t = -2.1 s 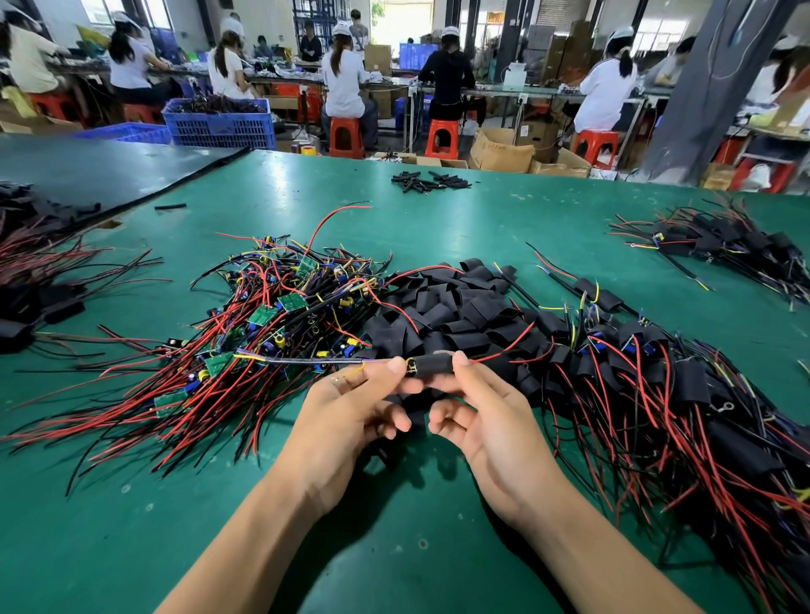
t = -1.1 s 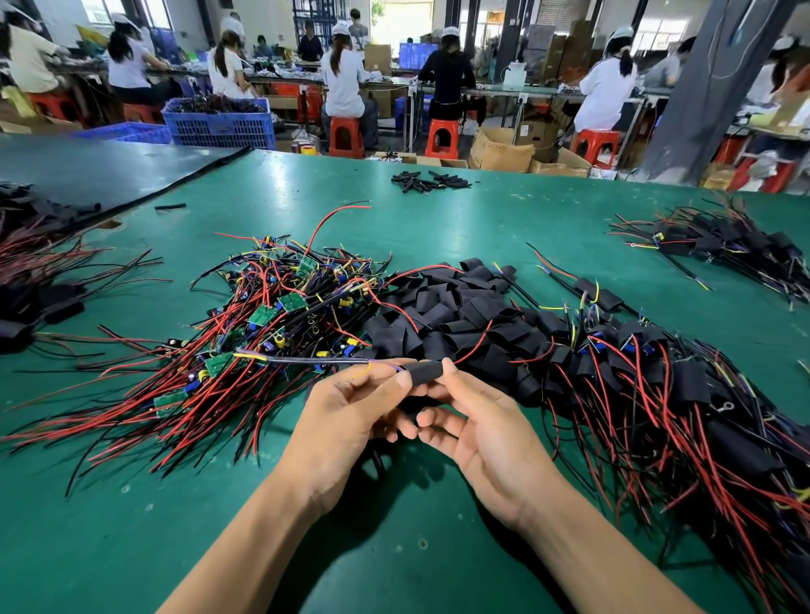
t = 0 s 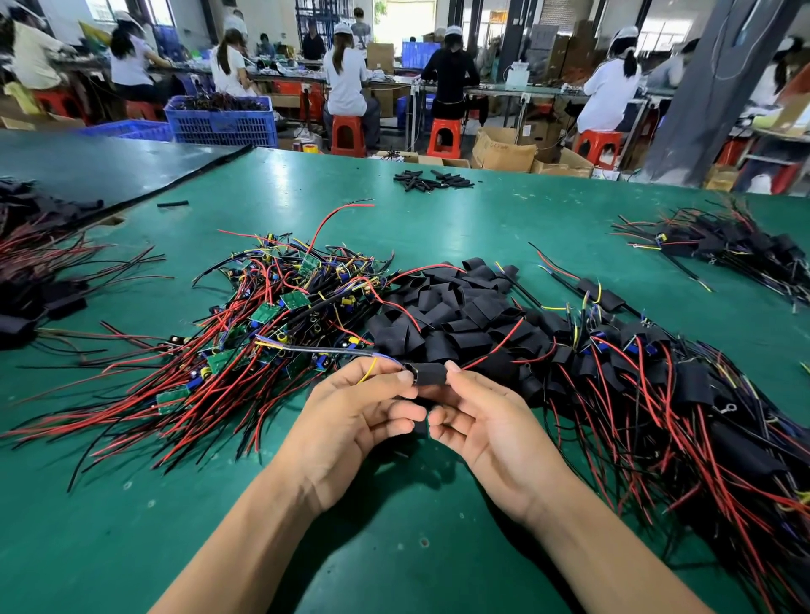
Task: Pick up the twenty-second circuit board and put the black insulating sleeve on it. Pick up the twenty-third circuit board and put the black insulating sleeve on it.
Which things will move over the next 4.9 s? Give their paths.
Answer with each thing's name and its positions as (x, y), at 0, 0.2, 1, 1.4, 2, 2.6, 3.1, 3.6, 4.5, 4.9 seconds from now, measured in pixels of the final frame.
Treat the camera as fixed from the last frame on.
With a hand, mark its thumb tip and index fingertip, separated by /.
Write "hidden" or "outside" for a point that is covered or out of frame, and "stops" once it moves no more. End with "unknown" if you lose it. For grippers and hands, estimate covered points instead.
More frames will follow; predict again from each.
small circuit board with red and black wires: (423, 375) (420, 377) (420, 379) (423, 375) (433, 396) hidden hidden hidden hidden hidden
black insulating sleeve: (429, 373) (427, 376) (427, 378) (427, 375) (436, 397) hidden hidden hidden hidden hidden
thin black tube: hidden hidden hidden hidden hidden hidden (386, 440) (386, 440) (380, 383) hidden
left hand: (415, 384)/(403, 373) (413, 392)/(403, 378) (416, 396)/(413, 378) (406, 375)/(417, 370) (427, 393)/(429, 379) (398, 365)/(404, 372) (339, 381)/(338, 356) (324, 368)/(336, 360) (400, 386)/(402, 376) (371, 375)/(375, 368)
right hand: (445, 369)/(433, 383) (445, 371)/(436, 381) (444, 371)/(437, 384) (445, 376)/(437, 362) (436, 390)/(445, 423) (639, 325)/(577, 324) (501, 346)/(476, 369) (469, 361)/(450, 383) (426, 401)/(418, 389) (395, 370)/(388, 366)

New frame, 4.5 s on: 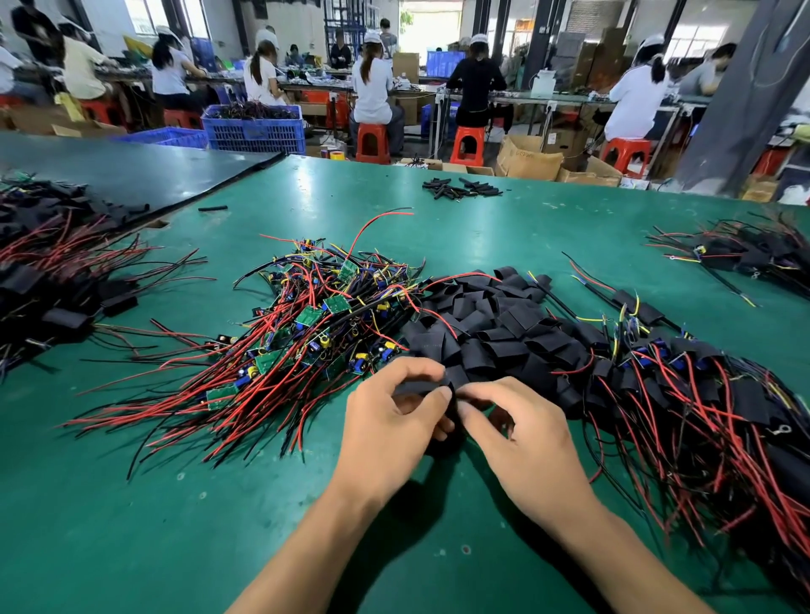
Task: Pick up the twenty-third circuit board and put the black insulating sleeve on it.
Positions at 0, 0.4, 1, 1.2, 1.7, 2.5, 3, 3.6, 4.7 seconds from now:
small circuit board with red and black wires: hidden hidden hidden (387, 303) (442, 298) (472, 379) (500, 412) (441, 364) (452, 393)
left hand: (439, 392)/(442, 381) (410, 380)/(414, 373) (405, 373)/(412, 373) (401, 370)/(408, 368) (408, 360)/(417, 371) (475, 384)/(482, 380) (513, 434)/(512, 413) (465, 384)/(443, 355) (470, 403)/(448, 384)
right hand: (465, 407)/(458, 395) (438, 375)/(430, 371) (408, 312)/(408, 314) (430, 316)/(415, 320) (504, 311)/(496, 307) (482, 443)/(478, 448) (477, 430)/(468, 397) (466, 416)/(482, 407) (530, 361)/(529, 335)

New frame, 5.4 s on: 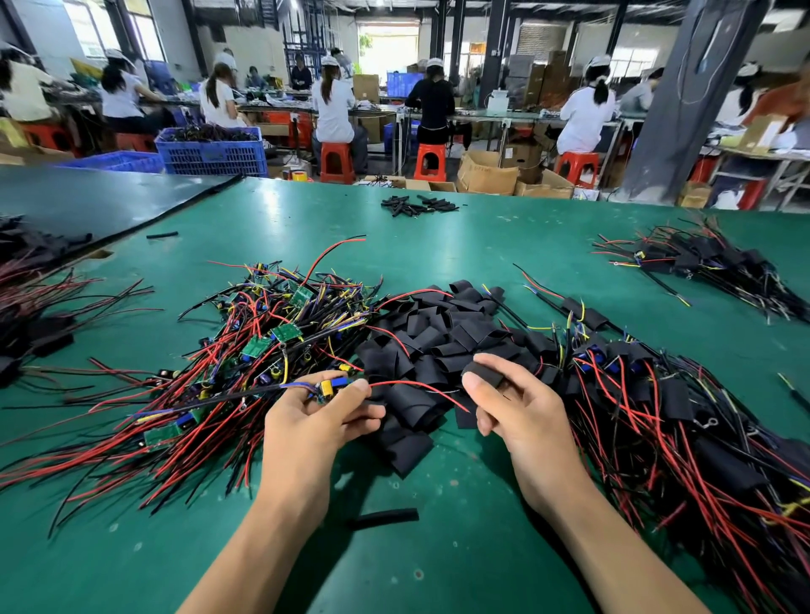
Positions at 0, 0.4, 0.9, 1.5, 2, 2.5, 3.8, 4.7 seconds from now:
small circuit board with red and black wires: (335, 386) (322, 386) (310, 382) (314, 383) (339, 384) (344, 393) (368, 408) (403, 405)
black insulating sleeve: (482, 376) (479, 376) (468, 382) (458, 383) (457, 383) (467, 378) (449, 379) (433, 394)
left hand: (361, 385)/(347, 378) (350, 379)/(335, 375) (337, 372)/(319, 366) (342, 373)/(327, 369) (368, 382)/(365, 378) (377, 390)/(365, 382) (403, 399)/(404, 399) (396, 398)/(418, 396)
right hand: (466, 374)/(473, 356) (463, 382)/(464, 360) (449, 390)/(449, 370) (445, 390)/(445, 363) (444, 393)/(435, 378) (455, 384)/(447, 376) (461, 383)/(453, 383) (435, 388)/(431, 394)

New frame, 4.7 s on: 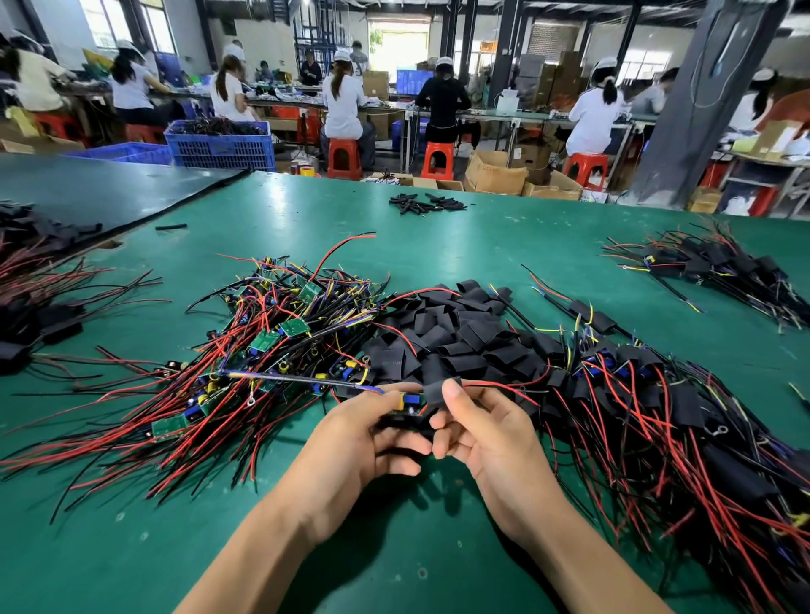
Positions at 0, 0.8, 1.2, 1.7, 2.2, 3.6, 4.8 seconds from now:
small circuit board with red and black wires: (410, 403) (402, 386) (401, 387) (408, 394) (406, 397) (400, 401) (400, 406)
left hand: (404, 396)/(425, 394) (390, 379)/(397, 392) (389, 379)/(400, 396) (401, 384)/(404, 405) (402, 392)/(405, 402) (394, 397)/(407, 389) (399, 399)/(395, 395)
right hand: (443, 387)/(438, 392) (439, 390)/(426, 403) (421, 388)/(428, 400) (437, 386)/(439, 392) (435, 389)/(434, 395) (427, 404)/(426, 398) (412, 415)/(417, 387)

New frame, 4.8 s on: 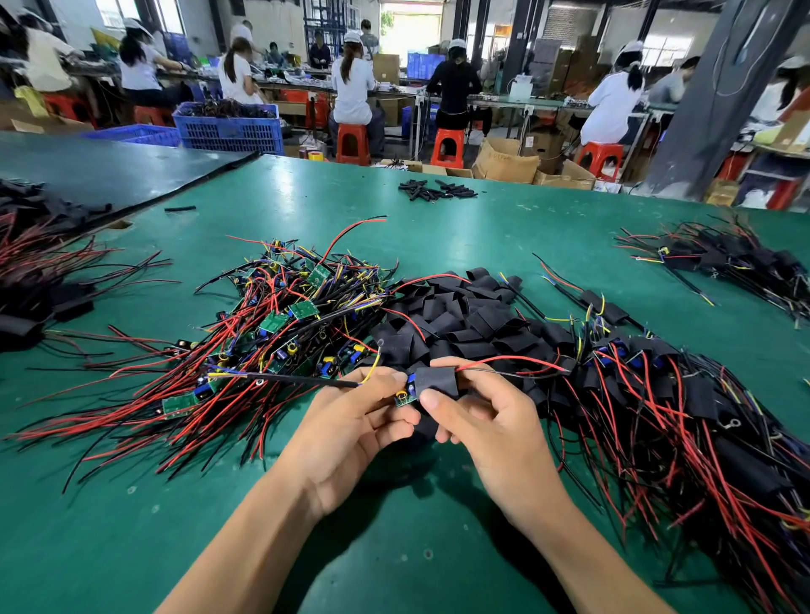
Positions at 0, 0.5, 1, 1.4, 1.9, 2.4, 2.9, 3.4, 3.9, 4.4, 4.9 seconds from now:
small circuit board with red and black wires: (409, 390) (414, 393) (427, 391) (435, 390) (424, 384) (424, 387) (432, 386) (423, 380) (421, 380) (423, 380) (421, 374)
left hand: (409, 382)/(404, 379) (414, 377)/(415, 393) (421, 379)/(429, 400) (427, 400)/(430, 396) (426, 406)/(420, 383) (423, 404)/(420, 389) (430, 394)/(424, 388) (421, 388)/(418, 381) (417, 387)/(415, 381) (412, 387)/(423, 375) (412, 378)/(417, 382)
right hand: (421, 399)/(427, 371) (432, 385)/(432, 391) (448, 365)/(431, 418) (458, 362)/(421, 391) (447, 367)/(436, 365) (448, 371)/(439, 387) (447, 363)/(436, 391) (464, 366)/(429, 368) (461, 364)/(428, 373) (464, 366)/(452, 364) (460, 364)/(435, 383)

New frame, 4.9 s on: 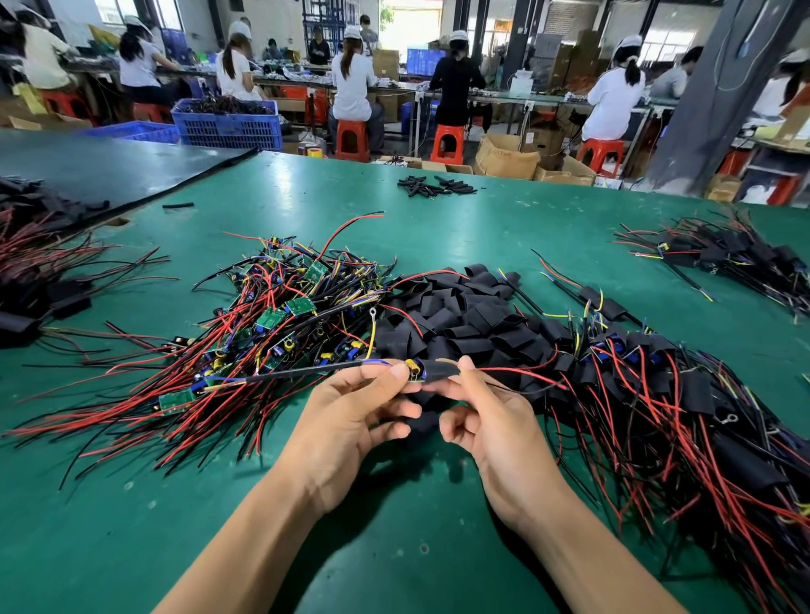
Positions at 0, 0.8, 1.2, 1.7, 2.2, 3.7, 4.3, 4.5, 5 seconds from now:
small circuit board with red and black wires: (418, 370) (412, 379) (418, 387) (418, 384) (423, 386) (423, 373) (422, 373) (414, 371) (412, 375)
black insulating sleeve: (440, 370) (436, 385) (448, 389) (440, 386) (451, 382) (442, 374) (441, 375) (434, 369) (431, 372)
right hand: (457, 360)/(432, 379) (425, 386)/(424, 380) (429, 392)/(427, 383) (440, 383)/(434, 376) (435, 380)/(430, 374) (464, 353)/(446, 395) (469, 358)/(457, 354) (448, 373)/(444, 346) (451, 377)/(439, 352)

